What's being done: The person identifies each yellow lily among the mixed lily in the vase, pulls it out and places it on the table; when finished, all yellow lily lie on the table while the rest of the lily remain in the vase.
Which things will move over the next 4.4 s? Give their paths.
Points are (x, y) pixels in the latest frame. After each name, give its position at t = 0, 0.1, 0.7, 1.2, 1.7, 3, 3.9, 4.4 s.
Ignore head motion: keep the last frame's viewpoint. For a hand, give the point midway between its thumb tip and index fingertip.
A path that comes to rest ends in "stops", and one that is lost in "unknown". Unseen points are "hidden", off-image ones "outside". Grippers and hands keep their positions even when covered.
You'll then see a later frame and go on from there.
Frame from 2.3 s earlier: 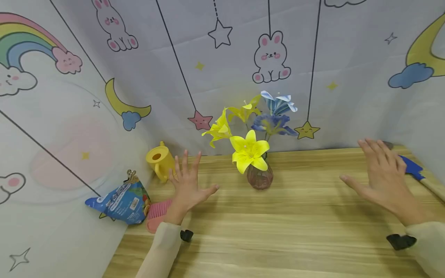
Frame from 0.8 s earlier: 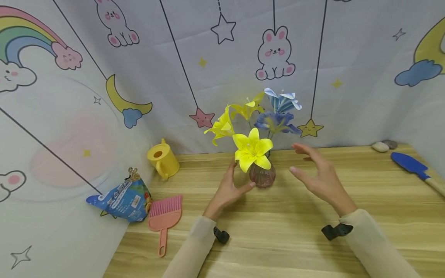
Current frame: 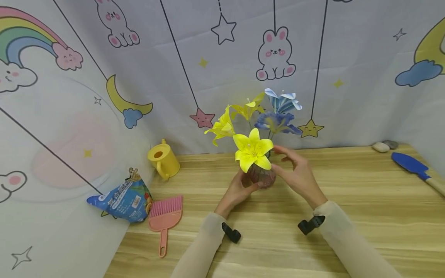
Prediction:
yellow artificial lily: (253, 151) (253, 151) (253, 151) (249, 150) (246, 148) (260, 118) (311, 107) (325, 119)
right hand: (271, 155) (270, 156) (261, 157) (256, 155) (253, 153) (262, 123) (307, 115) (322, 126)

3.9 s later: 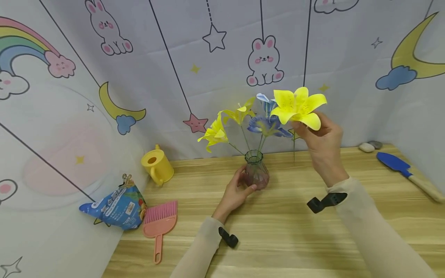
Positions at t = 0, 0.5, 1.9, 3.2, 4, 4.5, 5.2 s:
yellow artificial lily: (298, 110) (311, 122) (294, 147) (295, 155) stops
right hand: (295, 117) (309, 128) (296, 152) (295, 161) (270, 152) (254, 150) (235, 146)

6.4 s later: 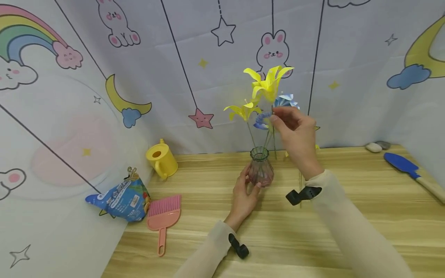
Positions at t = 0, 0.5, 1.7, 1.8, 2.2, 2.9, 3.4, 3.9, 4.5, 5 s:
yellow artificial lily: (269, 86) (312, 95) (336, 142) (334, 144) (331, 150) (334, 149) (364, 157) stops
right hand: (271, 115) (307, 121) (332, 160) (331, 162) (329, 166) (333, 164) (327, 149) (304, 144) (271, 143) (255, 141)

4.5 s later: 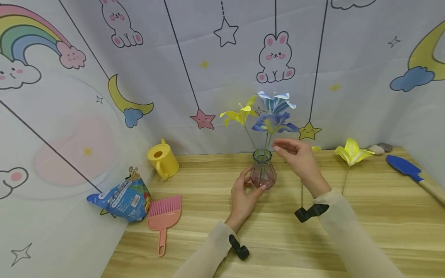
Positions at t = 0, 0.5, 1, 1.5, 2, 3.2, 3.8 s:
yellow artificial lily: (241, 116) (241, 116) (238, 116) (233, 119) (229, 107) (324, 98) (345, 131)
right hand: (273, 144) (256, 142) (251, 141) (247, 142) (245, 134) (316, 133) (334, 159)

